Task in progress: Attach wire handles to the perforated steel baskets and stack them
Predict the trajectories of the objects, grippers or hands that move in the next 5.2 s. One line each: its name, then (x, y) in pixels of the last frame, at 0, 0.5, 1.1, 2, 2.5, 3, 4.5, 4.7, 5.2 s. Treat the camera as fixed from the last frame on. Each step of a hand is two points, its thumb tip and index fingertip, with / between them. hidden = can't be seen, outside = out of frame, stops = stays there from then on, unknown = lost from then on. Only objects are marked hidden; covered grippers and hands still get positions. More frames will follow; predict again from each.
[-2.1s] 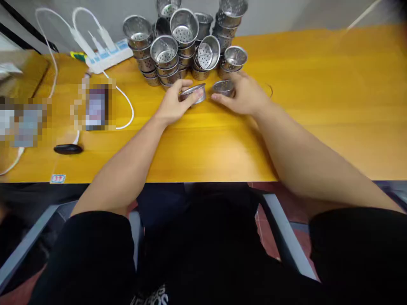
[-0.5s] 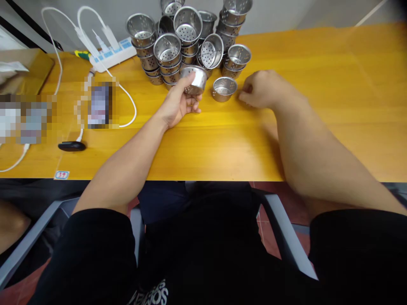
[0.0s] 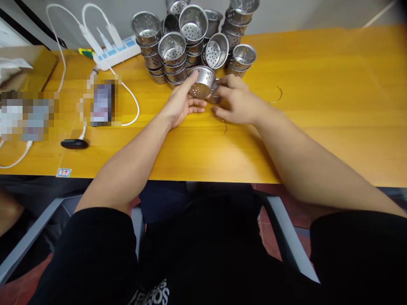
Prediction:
perforated steel basket: (202, 83) (202, 87) (203, 95) (206, 98) (240, 84) (266, 72) stops
perforated steel basket: (218, 90) (221, 81) (204, 83) (207, 87) (242, 74) (274, 61) stops
perforated steel basket: (172, 49) (172, 49) (172, 49) (172, 49) (172, 49) (172, 49) (178, 35) (203, 62) (203, 85)
curved wire handle: (223, 123) (223, 123) (223, 123) (223, 123) (223, 123) (223, 120) hidden hidden (276, 94)
left hand: (201, 64)/(205, 88) (211, 93)/(200, 81) (214, 92)/(202, 80) (207, 103)/(205, 86) (201, 107)/(204, 89) (206, 122)/(209, 121) (229, 90)/(230, 62) (216, 84)/(214, 74) (208, 105)/(209, 56)
right hand: (202, 116)/(196, 97) (205, 97)/(205, 67) (198, 105)/(196, 80) (200, 107)/(201, 97) unknown

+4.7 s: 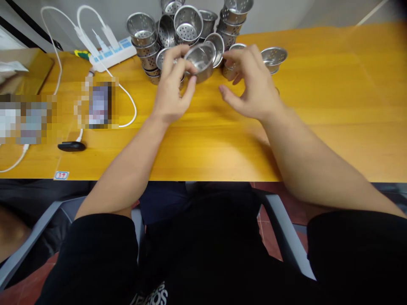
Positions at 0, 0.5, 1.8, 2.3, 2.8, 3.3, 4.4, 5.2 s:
perforated steel basket: (199, 63) (199, 86) (198, 89) (197, 88) (249, 36) (275, 47) (277, 51) (277, 51)
perforated steel basket: (170, 65) (170, 65) (170, 65) (170, 65) (170, 65) (170, 61) (190, 63) (202, 90)
curved wire handle: hidden hidden (213, 91) (219, 105) (224, 103) stops
left hand: (212, 85)/(210, 75) (206, 106)/(205, 56) (200, 104)/(198, 70) (199, 104)/(194, 76) (204, 99)/(198, 72) (185, 86)/(185, 47) (192, 78)/(193, 70) (200, 107)/(211, 75)
right hand: (215, 92)/(212, 64) (197, 115)/(187, 89) (207, 94)/(216, 89) (211, 111)/(220, 101) (247, 57)/(250, 60) (269, 65)/(272, 55) (213, 102)/(216, 82) (202, 105)/(211, 98)

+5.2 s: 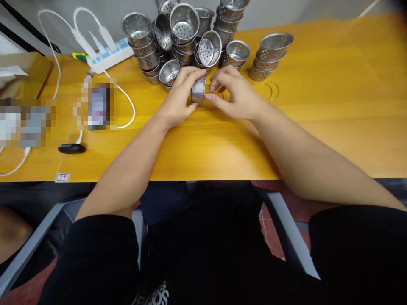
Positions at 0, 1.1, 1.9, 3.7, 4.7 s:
perforated steel basket: (199, 89) (198, 91) (199, 82) (278, 34) (278, 34)
perforated steel basket: (169, 73) (169, 73) (169, 73) (173, 56) (198, 88)
curved wire handle: (209, 88) (209, 90) hidden (269, 119) (269, 119)
left hand: (198, 106)/(208, 74) (199, 106)/(208, 80) (202, 97)/(199, 72) (179, 75)/(176, 73) (199, 103)/(207, 72)
right hand: (200, 104)/(209, 97) (199, 103)/(211, 98) (207, 102)/(208, 86) (230, 66)/(223, 52) (199, 94)/(208, 95)

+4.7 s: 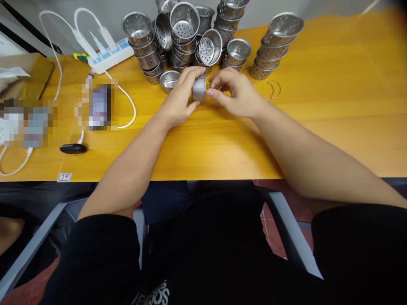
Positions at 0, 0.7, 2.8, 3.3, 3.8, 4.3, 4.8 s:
perforated steel basket: (199, 87) (199, 87) hidden (294, 11) stops
perforated steel basket: (169, 81) (169, 81) (169, 81) (174, 81) (176, 83) (194, 83) (196, 88)
left hand: (200, 103)/(208, 71) (199, 100)/(205, 72) (206, 94)/(199, 71) (191, 92)/(183, 68) (186, 99)/(180, 89) (195, 103)/(199, 63) (196, 104)/(203, 77)

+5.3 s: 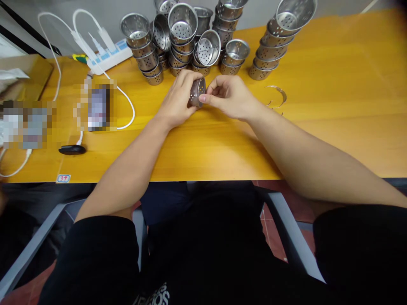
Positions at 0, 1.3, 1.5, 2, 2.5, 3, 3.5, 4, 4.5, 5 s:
perforated steel basket: (197, 92) (191, 90) (192, 91) (191, 91) (192, 90) (192, 94) (191, 92) (186, 88) (190, 94) (193, 95)
perforated steel basket: (236, 52) (236, 52) (236, 52) (236, 55) (227, 50) (199, 81) (197, 82) (193, 79) (190, 82) (193, 85)
curved wire handle: hidden hidden hidden hidden hidden hidden (206, 83) (217, 87) (258, 98) (258, 98)
left hand: (199, 110)/(205, 81) (195, 105)/(189, 79) (195, 105)/(189, 78) (196, 104)/(190, 76) (201, 103)/(194, 63) (202, 102)/(206, 66) (202, 98)/(206, 67) (202, 95)/(196, 62) (200, 92)/(188, 73) (201, 98)/(188, 79)
right hand: (189, 102)/(208, 96) (234, 79)/(234, 53) (233, 75)/(232, 62) (235, 74)/(231, 69) (220, 71)/(218, 71) (192, 103)/(196, 100) (189, 100)/(189, 86) (211, 92)/(224, 86) (247, 103)/(253, 95) (234, 86)/(230, 82)

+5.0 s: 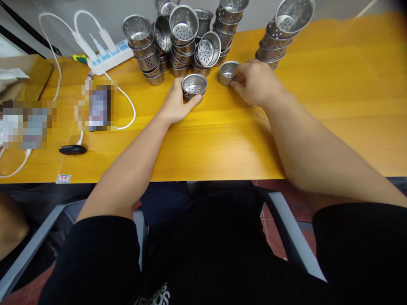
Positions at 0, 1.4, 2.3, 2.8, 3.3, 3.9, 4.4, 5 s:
perforated steel basket: (193, 95) hidden (196, 98) (196, 98) (196, 95) (240, 73) stops
perforated steel basket: (194, 86) hidden (197, 89) (197, 89) (197, 90) (242, 65) stops
perforated steel basket: (229, 74) (200, 82) (184, 69) (194, 80) (197, 80) (246, 54) stops
left hand: (201, 98)/(189, 80) (199, 100)/(210, 62) (199, 88)/(199, 58) (204, 88)/(194, 71) (201, 100)/(190, 74) (193, 99)/(196, 83) (195, 95)/(194, 83) (196, 94)/(194, 83)
right hand: (234, 87)/(230, 83) (199, 94)/(210, 92) unknown

